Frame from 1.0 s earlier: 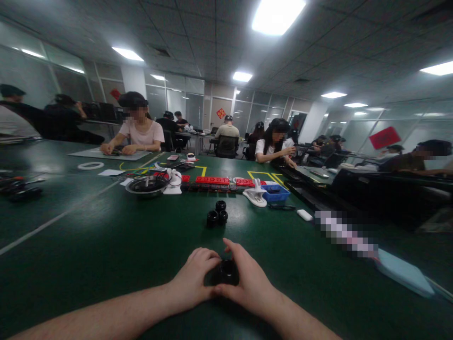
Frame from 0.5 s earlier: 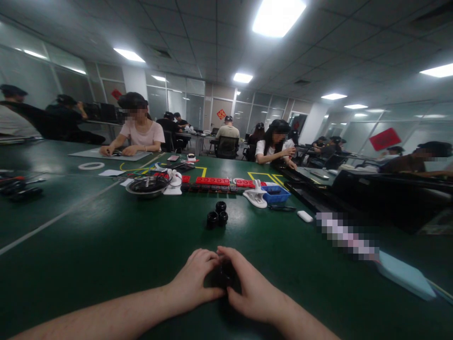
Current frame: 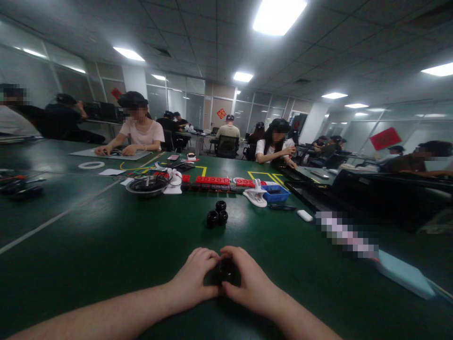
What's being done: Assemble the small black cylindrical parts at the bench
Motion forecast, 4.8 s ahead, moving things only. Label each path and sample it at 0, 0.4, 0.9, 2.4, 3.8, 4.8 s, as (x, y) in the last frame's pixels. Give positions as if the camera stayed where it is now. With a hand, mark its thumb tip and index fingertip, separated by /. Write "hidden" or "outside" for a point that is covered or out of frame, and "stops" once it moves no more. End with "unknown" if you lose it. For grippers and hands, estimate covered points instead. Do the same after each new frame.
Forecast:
right hand: (229, 286)/(220, 253) (222, 285)/(227, 243) (236, 287)/(222, 246) (226, 285)/(220, 258) (218, 286)/(222, 260) (227, 290)/(215, 270)

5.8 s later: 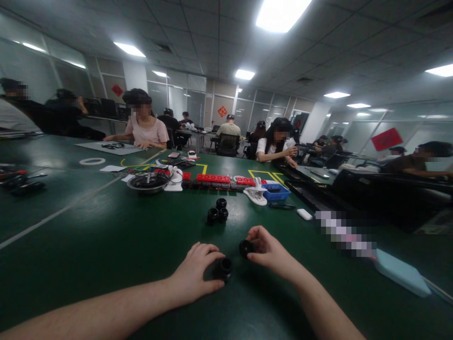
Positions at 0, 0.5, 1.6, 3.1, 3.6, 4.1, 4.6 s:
black threaded cylindrical body: (224, 269) (226, 269) (301, 276) (324, 255) stops
black ring nut: (246, 248) hidden (242, 261) (241, 257) (297, 275) (394, 273) (336, 249)
left hand: (223, 285)/(225, 260) (223, 286)/(224, 264) (223, 307)/(229, 258) stops
right hand: (250, 256)/(250, 237) (228, 289)/(224, 249) (298, 281)/(295, 269) (236, 265)/(234, 251) (295, 281)/(287, 263) (370, 254)/(388, 259) (331, 249)/(334, 239)

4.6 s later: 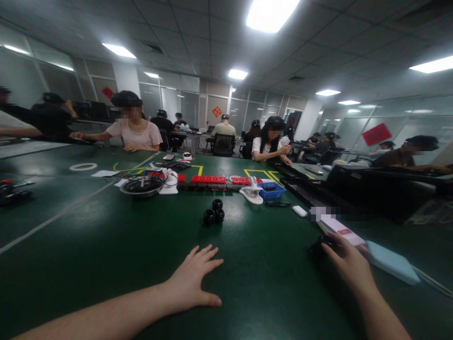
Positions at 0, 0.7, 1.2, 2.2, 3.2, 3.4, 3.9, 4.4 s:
black threaded cylindrical body: (318, 250) (345, 261) (346, 264) (346, 260) stops
black ring nut: (329, 244) (350, 255) (352, 256) hidden (370, 258) (366, 257) (355, 257) (355, 257)
right hand: (324, 244)/(328, 234) (342, 251)/(346, 247) (345, 252)/(353, 247) unknown

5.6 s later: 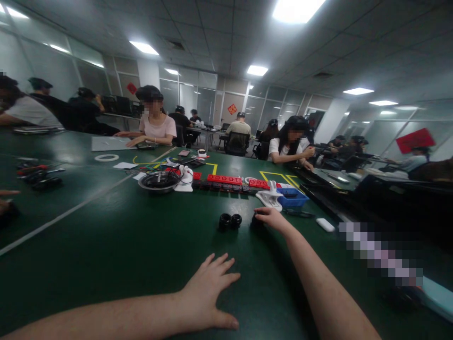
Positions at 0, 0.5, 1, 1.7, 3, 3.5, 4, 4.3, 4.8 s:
black threaded cylindrical body: (257, 224) (235, 286) (225, 292) stops
black ring nut: (258, 217) (240, 278) (229, 288) (231, 288) stops
left hand: (239, 332)/(243, 274) (235, 313)/(232, 268) (226, 322)/(232, 274) (227, 319)/(234, 275) (227, 313)/(231, 281) (226, 315)/(232, 278) (227, 312)/(232, 280) (227, 311)/(233, 279) (225, 308)/(235, 277)
right hand: (256, 216)/(253, 211) (240, 291)/(238, 268) (235, 301)/(225, 268) (231, 299)/(228, 261) (222, 306)/(230, 268) (241, 304)/(230, 261) (227, 299)/(227, 268) (234, 305)/(228, 263) (230, 301)/(224, 266)

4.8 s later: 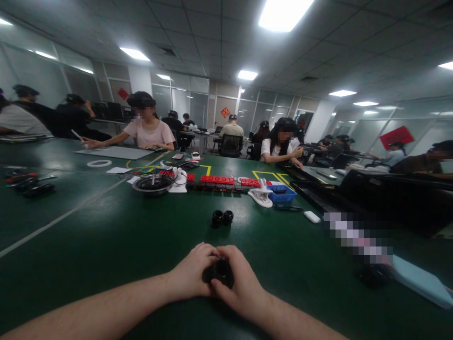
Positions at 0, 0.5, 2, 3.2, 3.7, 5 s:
right hand: (220, 284)/(215, 254) (215, 287)/(221, 249) (216, 287)/(221, 248) (232, 286)/(221, 244) (218, 284)/(219, 253) (234, 278)/(223, 262)

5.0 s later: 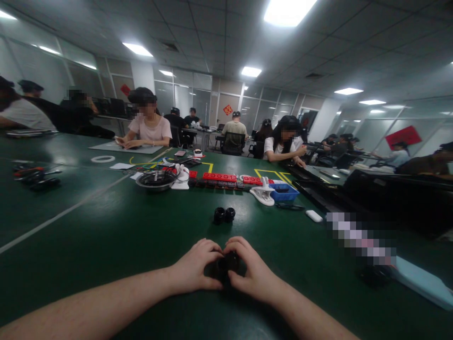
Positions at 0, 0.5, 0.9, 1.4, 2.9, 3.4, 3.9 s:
black threaded cylindrical body: (220, 270) (220, 269) (221, 269) (223, 270) (422, 310) (409, 282) (404, 283)
black ring nut: (231, 261) (244, 258) (249, 262) hidden (252, 268) stops
left hand: (221, 291)/(225, 264) (221, 292)/(226, 264) (222, 293)/(226, 265) (220, 298)/(227, 254) (216, 307)/(231, 255) (216, 307)/(231, 256) unknown
right hand: (236, 274)/(225, 257) (247, 272)/(243, 253) (244, 281)/(238, 240) (220, 290)/(219, 266) (412, 299)/(415, 303) (397, 269)/(415, 277) (427, 293)/(443, 292)

